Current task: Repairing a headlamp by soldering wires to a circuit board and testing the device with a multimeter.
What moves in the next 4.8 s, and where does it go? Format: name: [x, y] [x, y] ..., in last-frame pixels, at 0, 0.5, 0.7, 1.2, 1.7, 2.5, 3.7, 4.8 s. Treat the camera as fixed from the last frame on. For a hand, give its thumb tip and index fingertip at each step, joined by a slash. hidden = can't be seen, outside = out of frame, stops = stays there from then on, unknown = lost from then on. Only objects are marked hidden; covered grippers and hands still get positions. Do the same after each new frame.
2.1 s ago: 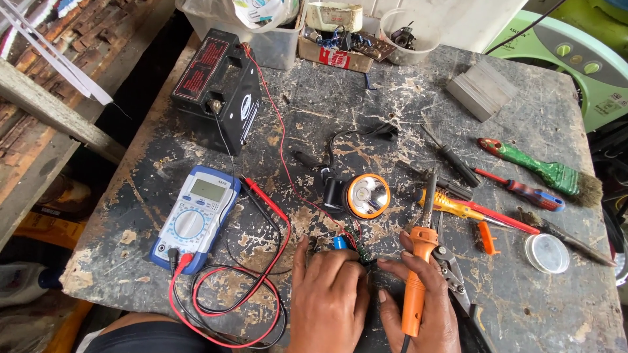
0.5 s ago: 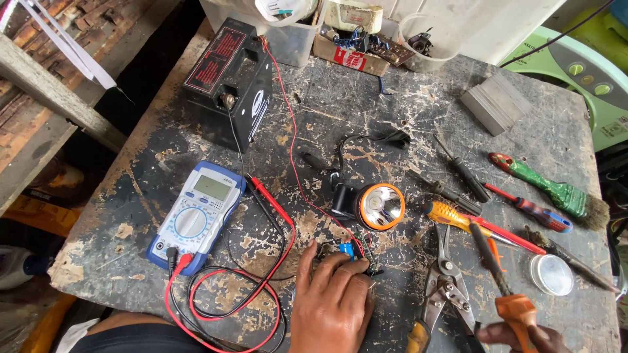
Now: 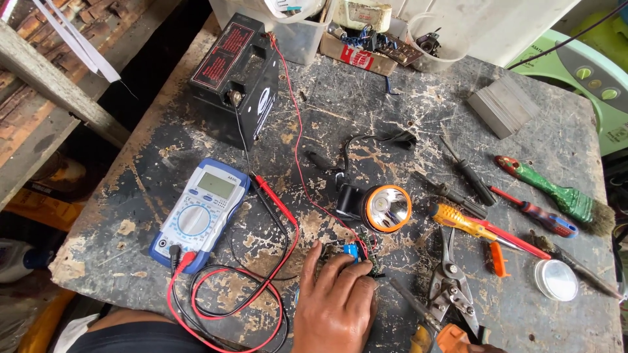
orange soldering iron: [455, 343] [463, 280] [435, 247] [429, 238] [422, 239] [419, 245] hidden [425, 242]
blue cylindrical battery: [351, 253] [354, 250] [355, 250] [354, 254] [354, 245] stops
right hand: [481, 351]/[481, 347] [424, 315]/[448, 287] [388, 292]/[421, 257] [378, 282]/[414, 239] [378, 284]/[410, 237] [382, 285]/[402, 238] unknown

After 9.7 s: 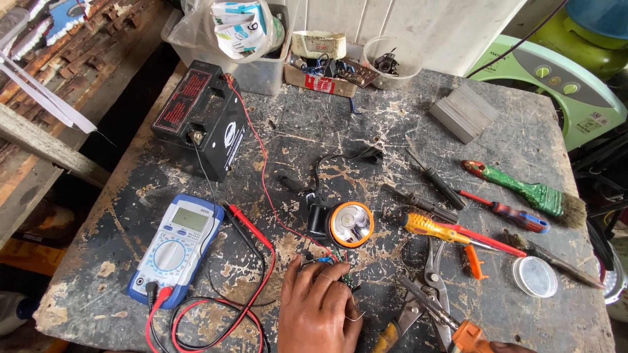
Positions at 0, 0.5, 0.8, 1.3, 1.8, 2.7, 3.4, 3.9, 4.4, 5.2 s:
orange soldering iron: hidden [551, 317] [535, 220] [478, 168] stops
blue cylindrical battery: [325, 261] [324, 261] [323, 262] [323, 262] [324, 262] [322, 282] [320, 287] [324, 286] stops
left hand: [346, 304]/[346, 304] [346, 299]/[346, 304] [345, 298]/[344, 307] [345, 300]/[342, 306] [346, 303]/[342, 305] [318, 316]/[318, 315] [327, 317]/[319, 281] [331, 319]/[325, 277] stops

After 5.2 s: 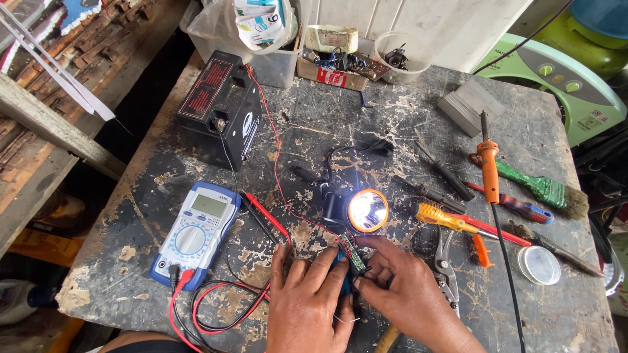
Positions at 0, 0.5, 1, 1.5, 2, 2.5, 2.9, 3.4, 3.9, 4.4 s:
left hand: [349, 296]/[346, 262] [350, 296]/[345, 261] [347, 294]/[344, 266] [318, 287]/[324, 267] [282, 276]/[295, 255] [327, 284]/[323, 261] [341, 272]/[333, 242] [345, 266]/[336, 242] [342, 269]/[334, 246] [330, 283]/[326, 272]
right hand: [360, 284]/[353, 244] [360, 284]/[353, 244] [360, 282]/[359, 241] [362, 283]/[357, 247] [364, 284]/[355, 250] [361, 285]/[361, 249] [368, 280]/[364, 259] [371, 288]/[361, 245] [368, 286]/[356, 245] [366, 285]/[356, 244]

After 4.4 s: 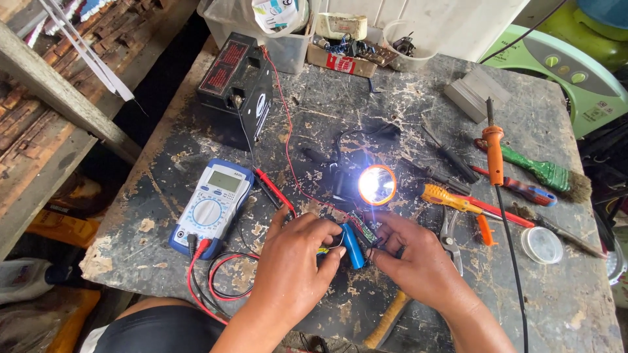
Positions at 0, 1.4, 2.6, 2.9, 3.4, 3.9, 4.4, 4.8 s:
left hand: [341, 250]/[338, 239] [346, 250]/[342, 220] [287, 256]/[284, 252] [270, 270]/[274, 271] [262, 266]/[260, 274] [345, 249]/[348, 244] [362, 246]/[363, 242] [360, 244]/[360, 241]

